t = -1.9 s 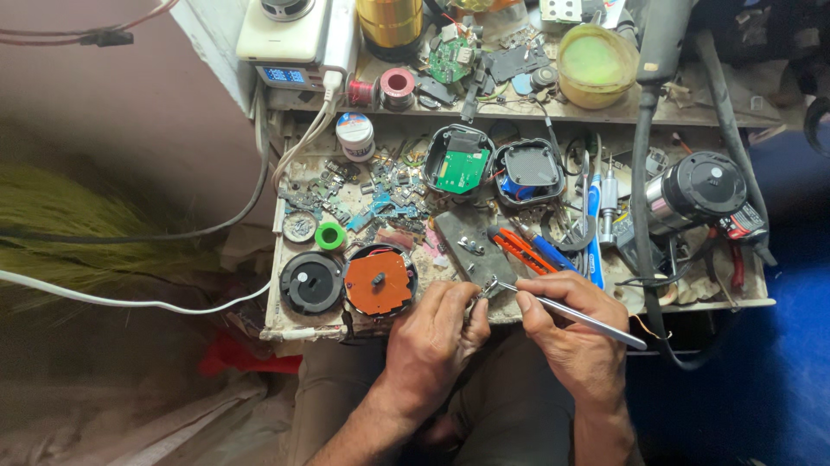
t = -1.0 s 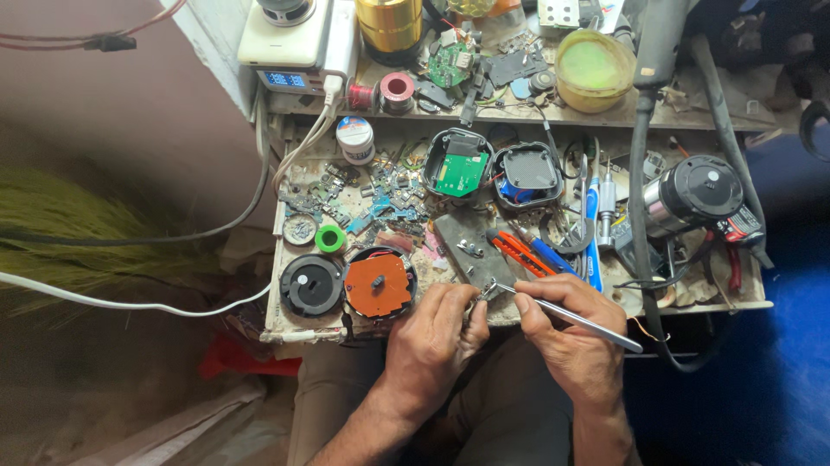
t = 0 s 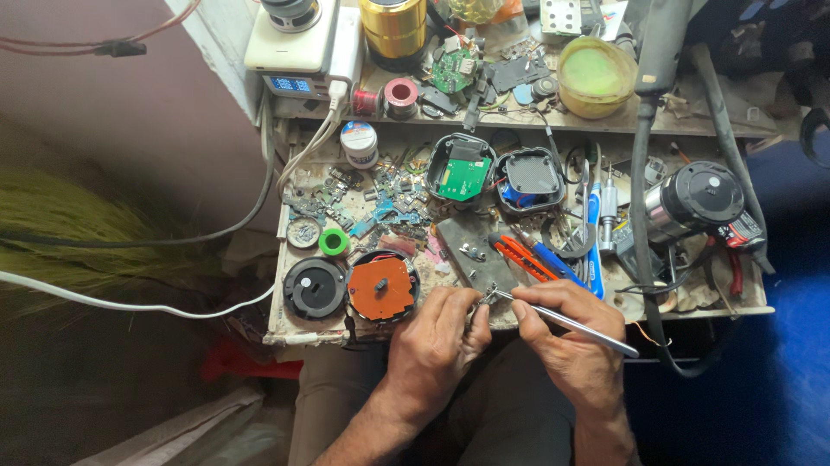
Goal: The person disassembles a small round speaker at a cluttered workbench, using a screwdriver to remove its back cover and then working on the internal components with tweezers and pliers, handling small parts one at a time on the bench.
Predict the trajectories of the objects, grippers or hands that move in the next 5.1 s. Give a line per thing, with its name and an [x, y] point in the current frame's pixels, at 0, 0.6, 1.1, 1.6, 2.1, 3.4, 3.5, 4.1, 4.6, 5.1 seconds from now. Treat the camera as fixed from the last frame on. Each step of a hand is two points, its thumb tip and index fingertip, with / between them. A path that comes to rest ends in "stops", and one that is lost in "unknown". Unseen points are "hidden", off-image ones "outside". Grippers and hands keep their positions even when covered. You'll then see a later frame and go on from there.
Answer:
metal tweezers: [568, 322] [569, 320] [567, 321] [566, 320] [577, 343] stops
right hand: [517, 307]/[520, 291] [521, 301]/[521, 288] [519, 304]/[520, 291] [517, 302]/[520, 288] [523, 320]/[526, 308] [524, 319]/[526, 302] stops

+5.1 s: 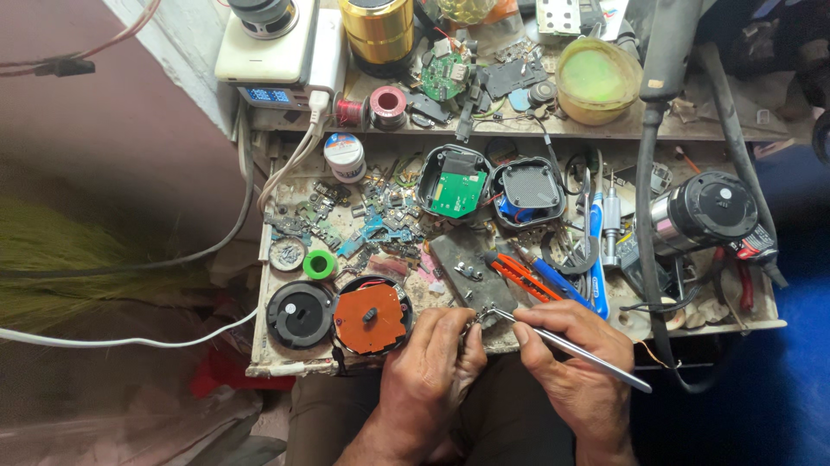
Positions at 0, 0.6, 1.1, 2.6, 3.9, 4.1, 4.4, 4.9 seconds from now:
metal tweezers: [573, 349] [571, 349] [571, 351] [557, 353] stops
right hand: [520, 328]/[523, 310] [516, 330]/[520, 313] [516, 330]/[520, 313] [504, 330]/[507, 317] stops

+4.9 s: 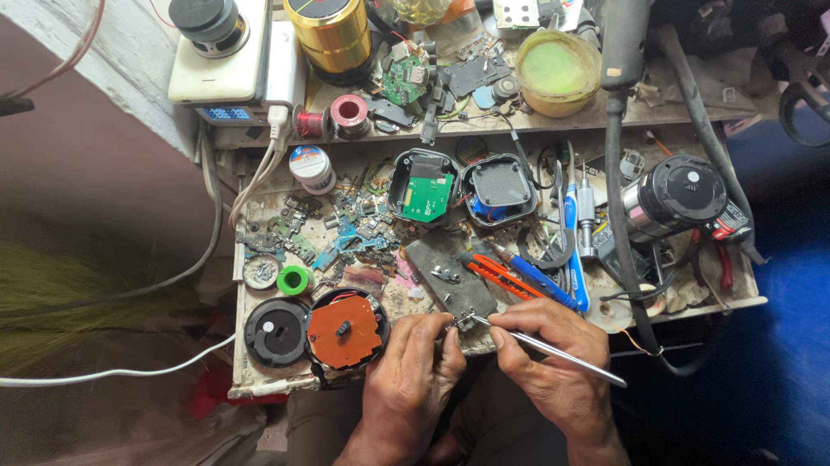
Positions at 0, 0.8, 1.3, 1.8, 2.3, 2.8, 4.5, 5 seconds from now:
metal tweezers: [550, 351] [550, 350] [549, 351] [550, 351] [550, 352] [557, 354] [616, 325] [601, 331]
right hand: [496, 331]/[496, 318] [495, 331]/[497, 319] [496, 331]/[497, 320] [496, 332]/[497, 319] [495, 335]/[498, 321] [499, 337]/[503, 326] [565, 326]/[570, 300] [548, 331]/[550, 309]

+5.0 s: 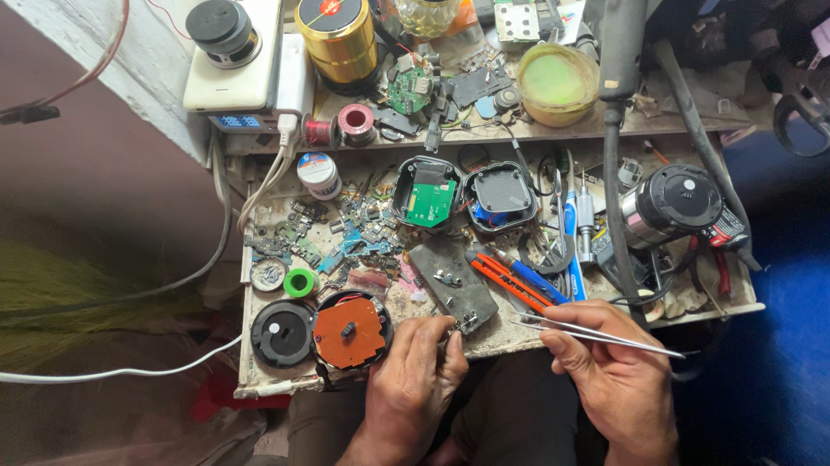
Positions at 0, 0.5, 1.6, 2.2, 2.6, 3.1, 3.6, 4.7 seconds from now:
metal tweezers: [602, 337] [582, 337] [552, 335] [551, 335] [553, 334] stops
right hand: [548, 337]/[551, 315] [535, 340]/[537, 318] [510, 333]/[512, 318] [508, 334]/[510, 317] [511, 334]/[512, 317] [510, 334]/[512, 317] [514, 329]/[517, 312] [514, 326]/[517, 313]

